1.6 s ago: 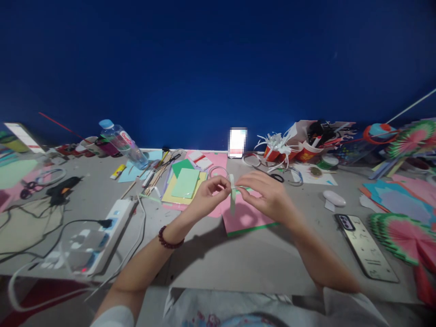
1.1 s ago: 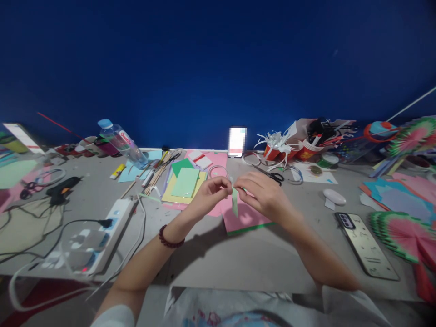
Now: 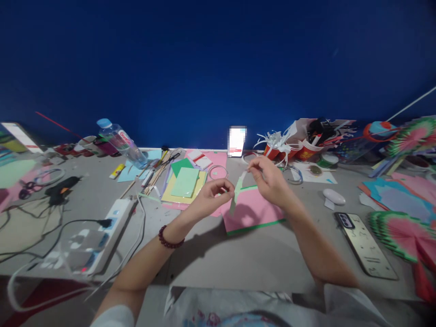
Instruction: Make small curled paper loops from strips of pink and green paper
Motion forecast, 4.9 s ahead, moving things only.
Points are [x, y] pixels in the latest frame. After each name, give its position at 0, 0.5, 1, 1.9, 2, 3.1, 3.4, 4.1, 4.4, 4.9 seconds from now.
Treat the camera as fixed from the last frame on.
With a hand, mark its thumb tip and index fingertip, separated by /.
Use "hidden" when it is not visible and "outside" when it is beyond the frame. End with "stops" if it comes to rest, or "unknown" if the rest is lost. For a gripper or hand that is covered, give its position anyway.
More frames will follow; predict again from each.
right hand: [252, 168]/[248, 171] [288, 136]/[284, 135] [282, 141]/[283, 145] [236, 184]/[238, 166] [237, 185]/[238, 167] [234, 187]/[235, 187] [235, 185]/[236, 189] [234, 188]/[235, 186] [234, 188]/[234, 188] [240, 181]/[230, 181]

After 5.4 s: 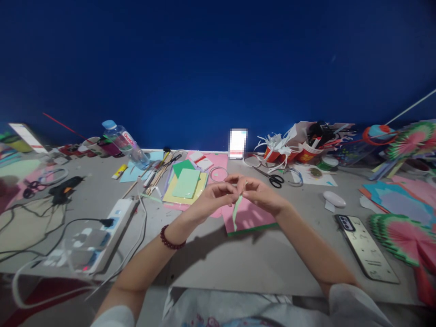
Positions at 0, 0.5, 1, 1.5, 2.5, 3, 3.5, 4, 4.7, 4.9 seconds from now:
long light green paper strip: [237, 205] [276, 180] [276, 191] [252, 208] [248, 209] stops
pink paper sheet with green edges: [253, 212] [255, 207] [256, 194] stops
left hand: [241, 196]/[237, 199] [250, 234]/[249, 223] [252, 217]/[251, 201] [235, 227]/[240, 219] stops
right hand: [242, 194]/[240, 195] [285, 159]/[285, 158] [265, 173]/[261, 168] [242, 203]/[242, 199] [237, 207]/[240, 203] stops

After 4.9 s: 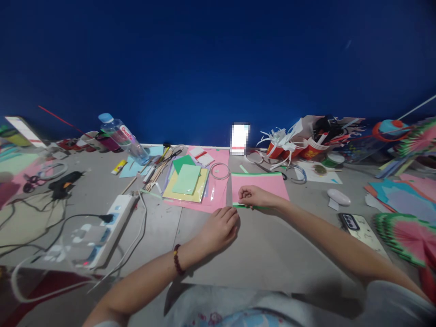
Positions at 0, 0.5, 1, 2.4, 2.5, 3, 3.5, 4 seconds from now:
left hand: [235, 227]/[241, 219] [235, 228]/[241, 219] [236, 227]/[242, 220] [235, 227]/[242, 219] [235, 227]/[242, 219] [232, 222]/[239, 214] [233, 220]/[237, 205] [233, 220]/[237, 204]
right hand: [238, 204]/[241, 200] [237, 204]/[241, 199] [237, 204]/[240, 198] [236, 204]/[241, 198] [237, 204]/[241, 198] [237, 204]/[240, 198] [238, 204]/[241, 198] [252, 206]/[252, 199]

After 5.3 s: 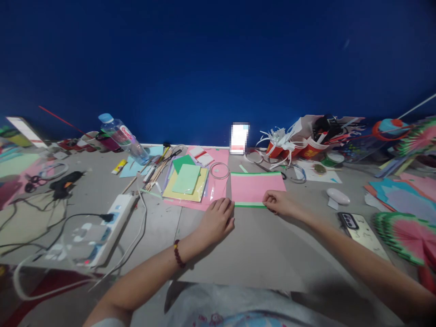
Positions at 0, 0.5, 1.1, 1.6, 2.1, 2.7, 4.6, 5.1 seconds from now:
right hand: [265, 205]/[265, 204] [267, 206]/[265, 202] [268, 205]/[265, 203] [268, 205]/[264, 202] [266, 205]/[259, 199] [260, 219]/[254, 204] [241, 168]/[240, 169] [241, 169]/[239, 171]

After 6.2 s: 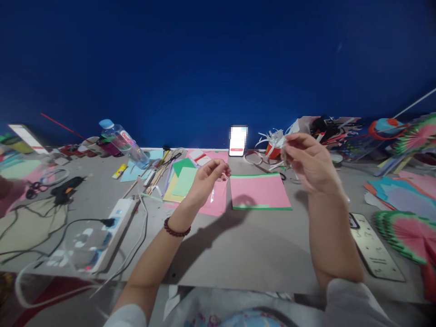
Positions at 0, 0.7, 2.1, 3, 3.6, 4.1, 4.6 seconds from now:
short light green paper strip: [283, 153] [242, 181] [218, 167] [233, 174] [234, 181] [231, 177] [230, 177]
curled white paper strip: hidden hidden [243, 155] [237, 163] [237, 167] [239, 174] [242, 196]
left hand: [225, 163]/[227, 169] [243, 180]/[240, 182] [218, 166]/[222, 168] [233, 182]/[237, 183] [234, 179]/[238, 183] [230, 175]/[224, 174] [229, 170]/[227, 171]
right hand: [281, 148]/[283, 140] [240, 173]/[242, 169] [240, 166]/[242, 165] [237, 177]/[236, 168] [241, 172]/[242, 170] [245, 168]/[247, 169] [233, 183]/[238, 187]

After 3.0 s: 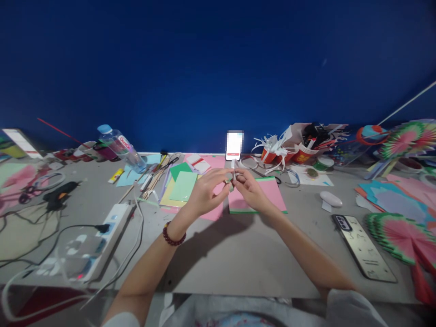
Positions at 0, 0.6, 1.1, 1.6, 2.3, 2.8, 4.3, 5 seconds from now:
curled white paper strip: [234, 167] [233, 171] [235, 179] [238, 200] [235, 199] stops
left hand: [230, 186]/[233, 187] [230, 183]/[234, 187] [227, 180]/[221, 179] [225, 175]/[224, 175] [228, 181]/[230, 181] [231, 181]/[233, 180] stops
right hand: [233, 181]/[232, 173] [237, 176]/[238, 174] [241, 172]/[243, 173] [229, 187]/[234, 191] [232, 183]/[236, 188] stops

